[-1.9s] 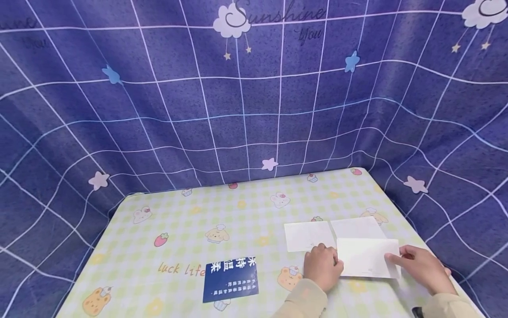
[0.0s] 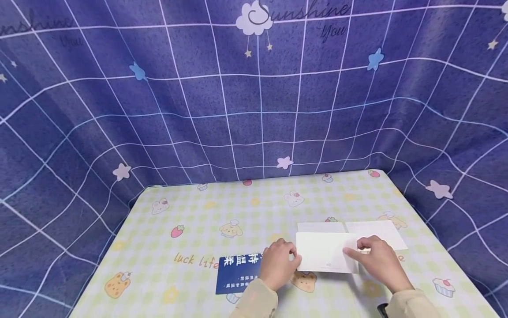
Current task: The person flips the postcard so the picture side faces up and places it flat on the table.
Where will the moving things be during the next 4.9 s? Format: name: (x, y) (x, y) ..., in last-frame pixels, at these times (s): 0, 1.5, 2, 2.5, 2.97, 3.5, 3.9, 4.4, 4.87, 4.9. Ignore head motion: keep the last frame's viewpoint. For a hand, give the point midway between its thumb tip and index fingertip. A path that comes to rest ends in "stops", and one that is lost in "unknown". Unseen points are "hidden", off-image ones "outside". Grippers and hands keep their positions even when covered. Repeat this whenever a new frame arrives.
green postcard with white back: (327, 253) (314, 254) (316, 255) (311, 262) (308, 269) (306, 271) stops
left hand: (293, 259) (279, 251) (282, 252) (279, 262) (276, 268) stops
right hand: (345, 251) (331, 250) (334, 256) (329, 263) (326, 269) (325, 272) stops

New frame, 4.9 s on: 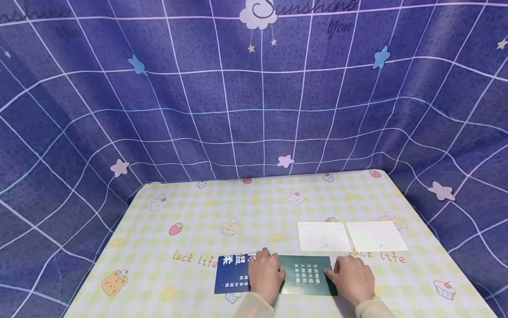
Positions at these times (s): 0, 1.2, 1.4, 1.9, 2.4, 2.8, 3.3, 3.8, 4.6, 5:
left hand: (276, 270) (287, 249) (289, 247) (295, 244) (297, 243) (299, 241) (299, 242) (300, 241) (299, 238) (299, 237)
right hand: (324, 274) (335, 247) (337, 244) (338, 240) (339, 238) (339, 238) (338, 239) (340, 239) (344, 241) (343, 242)

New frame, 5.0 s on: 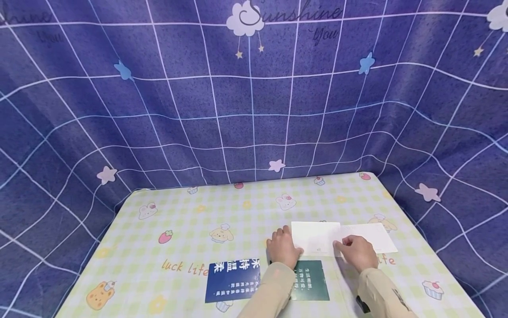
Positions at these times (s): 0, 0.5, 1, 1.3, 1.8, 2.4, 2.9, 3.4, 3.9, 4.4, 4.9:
red postcard with white back: (317, 238) (318, 239) (314, 237) (310, 236) (302, 235) (295, 236) stops
left hand: (290, 241) (290, 242) (286, 240) (281, 240) (272, 240) (265, 242) (262, 246) (263, 244) (261, 244) (260, 241) (263, 239)
right hand: (334, 245) (335, 247) (332, 243) (328, 241) (320, 239) (313, 240) (309, 241) (316, 239) (311, 239) stops

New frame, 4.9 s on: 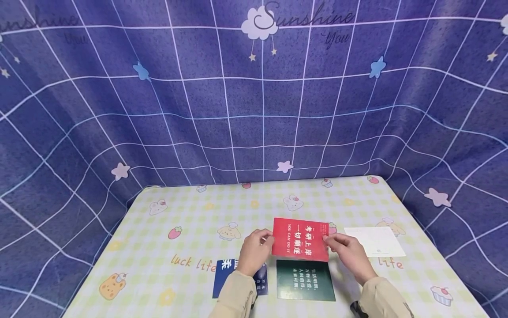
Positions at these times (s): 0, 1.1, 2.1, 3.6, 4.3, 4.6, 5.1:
red postcard with white back: (301, 239) (297, 237) (279, 235) (250, 233) (245, 234) stops
left hand: (270, 238) (270, 238) (255, 238) (229, 238) (223, 239) (221, 241) (219, 241)
right hand: (318, 238) (314, 235) (297, 236) (268, 232) (261, 233) (260, 235) (259, 244)

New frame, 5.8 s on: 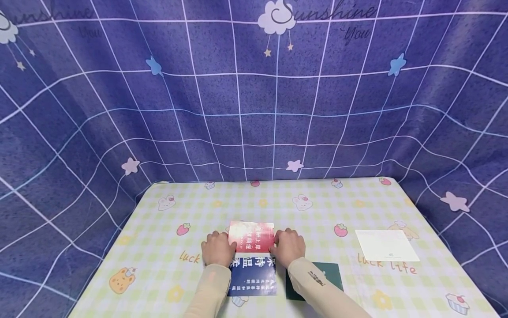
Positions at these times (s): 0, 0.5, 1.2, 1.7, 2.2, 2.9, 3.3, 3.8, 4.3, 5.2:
left hand: (226, 241) (227, 240) (248, 231) (264, 229) (279, 232) (295, 235) (306, 236) (315, 237) (324, 239) (338, 239)
right hand: (268, 247) (267, 247) (276, 237) (285, 233) (300, 233) (318, 233) (330, 234) (347, 235) (363, 238) (389, 240)

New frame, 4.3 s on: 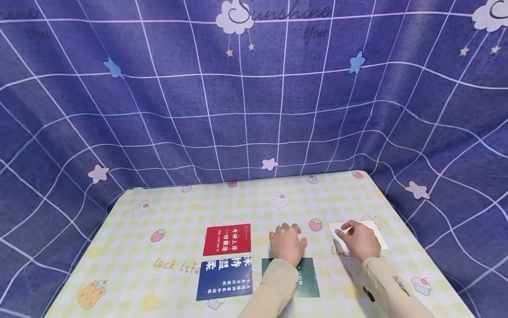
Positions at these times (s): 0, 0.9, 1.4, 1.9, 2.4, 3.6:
left hand: (297, 235) (311, 234) (324, 239) (331, 246) (330, 246) (327, 239)
right hand: (335, 231) (359, 232) (369, 233) (371, 237) stops

